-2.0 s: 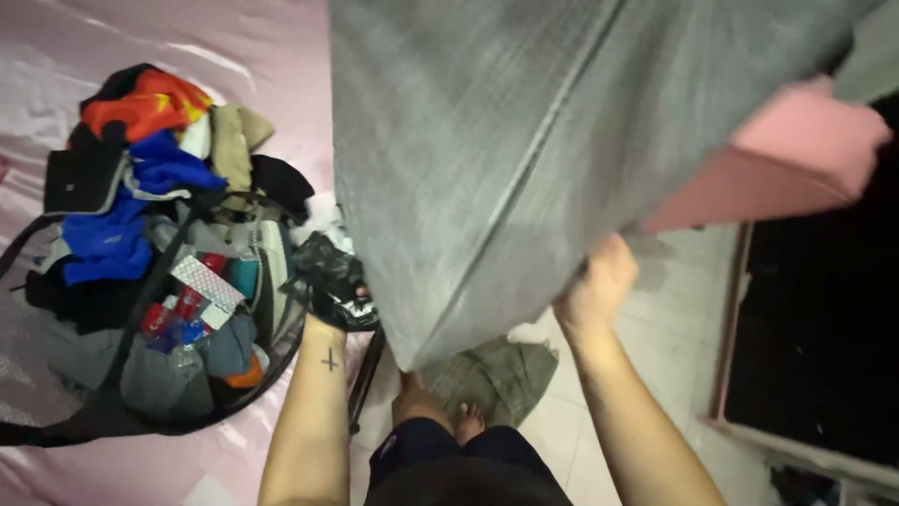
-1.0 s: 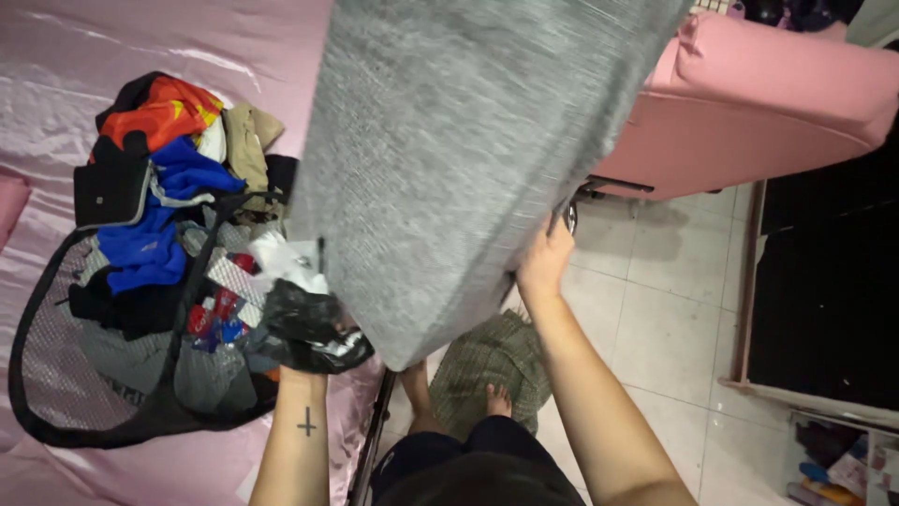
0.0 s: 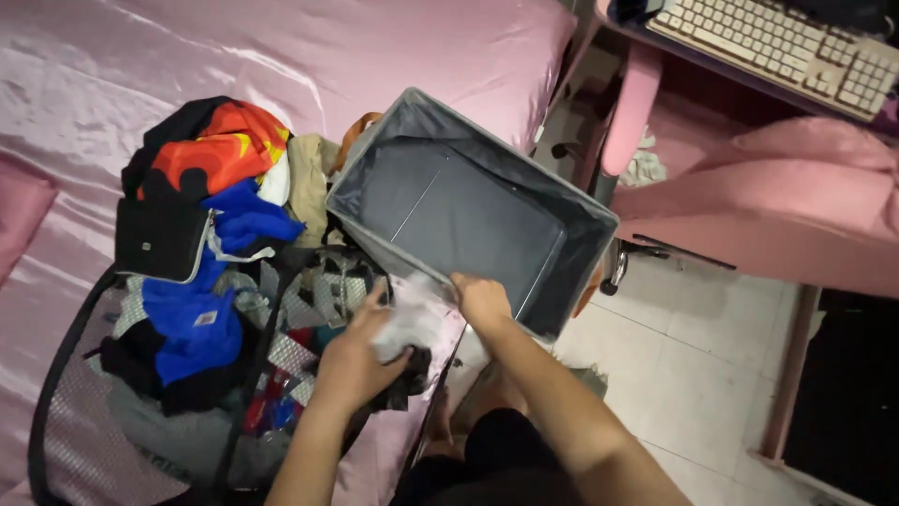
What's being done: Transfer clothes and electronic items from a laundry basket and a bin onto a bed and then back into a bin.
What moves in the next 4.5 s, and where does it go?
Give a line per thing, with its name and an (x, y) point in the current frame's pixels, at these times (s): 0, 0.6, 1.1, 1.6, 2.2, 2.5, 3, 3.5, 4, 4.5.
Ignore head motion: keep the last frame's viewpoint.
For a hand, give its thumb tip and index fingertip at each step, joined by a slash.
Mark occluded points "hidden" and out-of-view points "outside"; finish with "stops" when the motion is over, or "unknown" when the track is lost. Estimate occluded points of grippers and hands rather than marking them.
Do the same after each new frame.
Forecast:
gray fabric storage bin: (471, 218) (460, 221) (444, 203) (445, 205) (444, 207) (449, 210) (448, 165) (438, 176) (408, 136) (386, 119)
crumpled black and white plastic bags: (405, 337) (434, 305) (433, 291) (440, 288) (442, 289) (444, 289) (434, 282) (412, 259) (402, 235) (392, 232)
left hand: (403, 354)/(389, 312) (407, 331)/(414, 294) (413, 316)/(410, 276) (418, 309)/(414, 276) (419, 308)/(415, 274) (420, 308)/(416, 276) (422, 301)/(414, 267) (403, 275)/(391, 242) (392, 255)/(379, 223) (384, 255)/(369, 222)
right hand: (453, 291)/(455, 288) (418, 226)/(420, 229) (484, 215)/(482, 205) (530, 207)/(508, 188) (526, 207)/(513, 194) (530, 202)/(533, 204) (609, 288)/(615, 288) (532, 291)/(535, 282) (451, 181)/(447, 168) (355, 155)/(351, 150)

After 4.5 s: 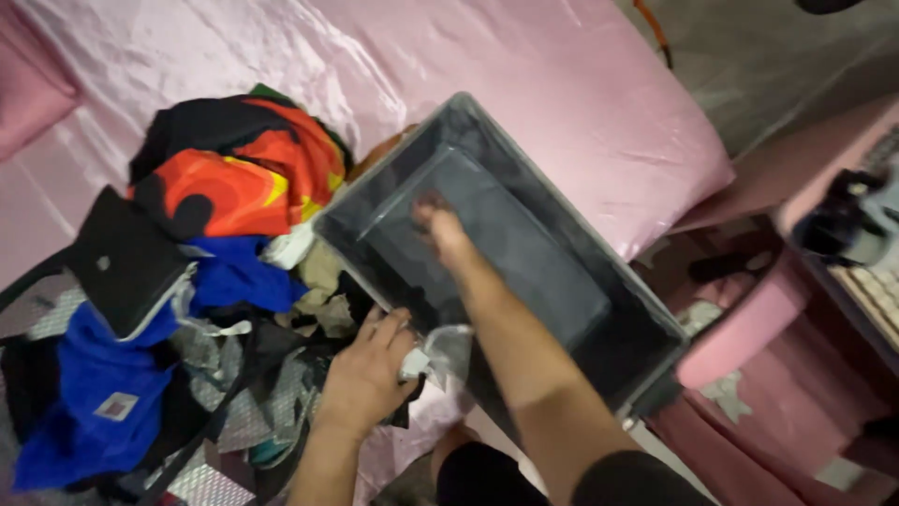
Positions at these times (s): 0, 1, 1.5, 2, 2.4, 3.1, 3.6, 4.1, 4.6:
crumpled black and white plastic bags: (433, 358) outside outside outside outside outside outside outside hidden
left hand: (412, 380)/(411, 338) outside outside outside outside outside outside outside outside
right hand: (424, 209)/(421, 199) outside outside outside outside outside outside outside outside

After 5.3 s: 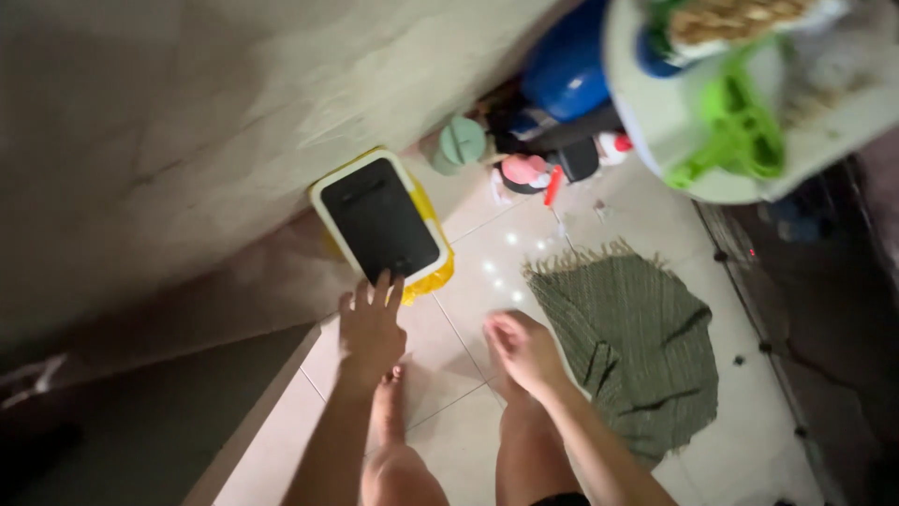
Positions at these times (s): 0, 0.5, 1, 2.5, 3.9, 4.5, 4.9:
black mesh laundry basket: (890, 301) (890, 301) (890, 301) (890, 301) outside outside outside
left hand: (390, 325)/(390, 274) (446, 350)/(442, 311) (471, 407)/(491, 377) outside outside outside outside
right hand: (490, 329)/(488, 320) (612, 422)/(613, 405) outside outside outside outside outside

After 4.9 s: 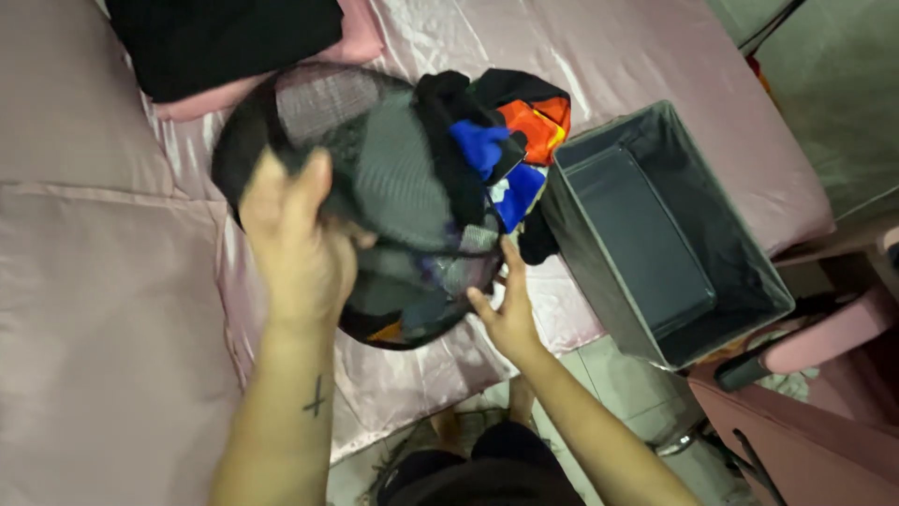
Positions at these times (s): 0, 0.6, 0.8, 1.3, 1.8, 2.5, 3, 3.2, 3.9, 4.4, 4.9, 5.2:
black mesh laundry basket: (365, 204) (416, 196) (400, 200) (296, 255) (298, 237) (273, 254) (251, 256) (241, 248) (199, 258) (224, 246) (233, 229) (248, 251)
blue-gray cloth: (386, 352) (386, 352) (386, 352) (386, 352) (465, 246) (461, 304) (472, 211) (546, 141) stops
gray and orange RESPECT garment: (393, 176) (393, 176) (393, 176) (393, 176) (393, 176) (393, 176) (393, 176) (309, 221) (456, 197) (466, 181) stops
white and teal iron: (439, 312) (439, 312) (439, 312) (439, 312) (439, 312) (439, 312) (439, 312) (439, 312) (439, 312) (439, 312) (430, 302) (466, 300)
left hand: (310, 161)/(313, 158) (257, 53)/(262, 103) (173, 66)/(199, 105) (143, 230)/(127, 238) (405, 290)/(419, 253) (328, 332)/(328, 320) (320, 330)/(320, 316) (320, 338)/(321, 323) (239, 357)/(238, 341) (299, 309)/(297, 297) (307, 318)/(300, 305) (291, 314)/(288, 304)
right hand: (474, 287)/(506, 241) (544, 208)/(530, 186) (544, 198)/(529, 185) (500, 270)/(500, 253) (447, 264)/(441, 244) (441, 284)/(447, 273) (512, 212)/(519, 160) (425, 283)/(427, 246) (519, 195)/(526, 167) (476, 308)/(465, 300) (439, 353)/(442, 329) (493, 335)/(492, 317)

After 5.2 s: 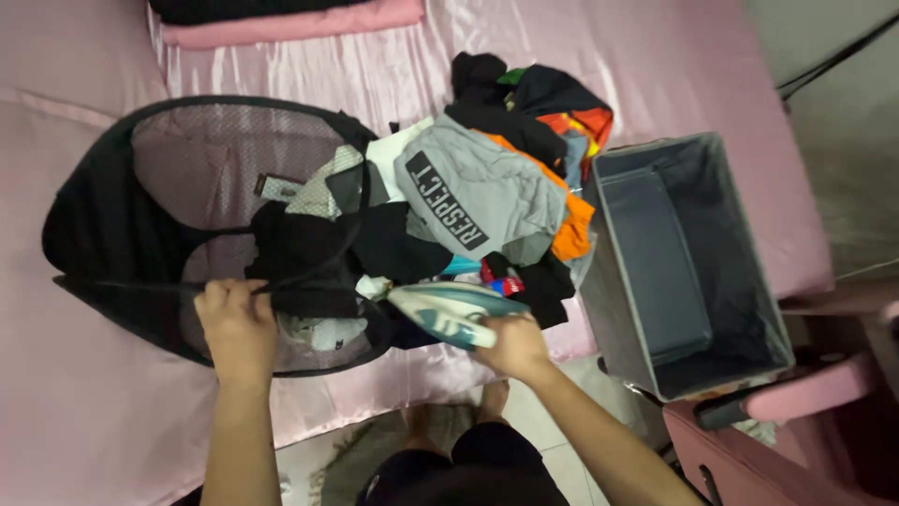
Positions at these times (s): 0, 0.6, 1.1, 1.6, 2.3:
black mesh laundry basket: (218, 236) (317, 321) (317, 321) (317, 321) (293, 252)
white and teal iron: (457, 312) outside (620, 254) (601, 234) outside
left hand: (264, 293)/(262, 282) (466, 302)/(462, 289) (461, 241)/(467, 229) (552, 319)/(567, 307) (445, 298)/(440, 272)
right hand: (475, 346)/(477, 327) (856, 334)/(839, 333) (562, 299)/(574, 287) (516, 262)/(522, 238) outside

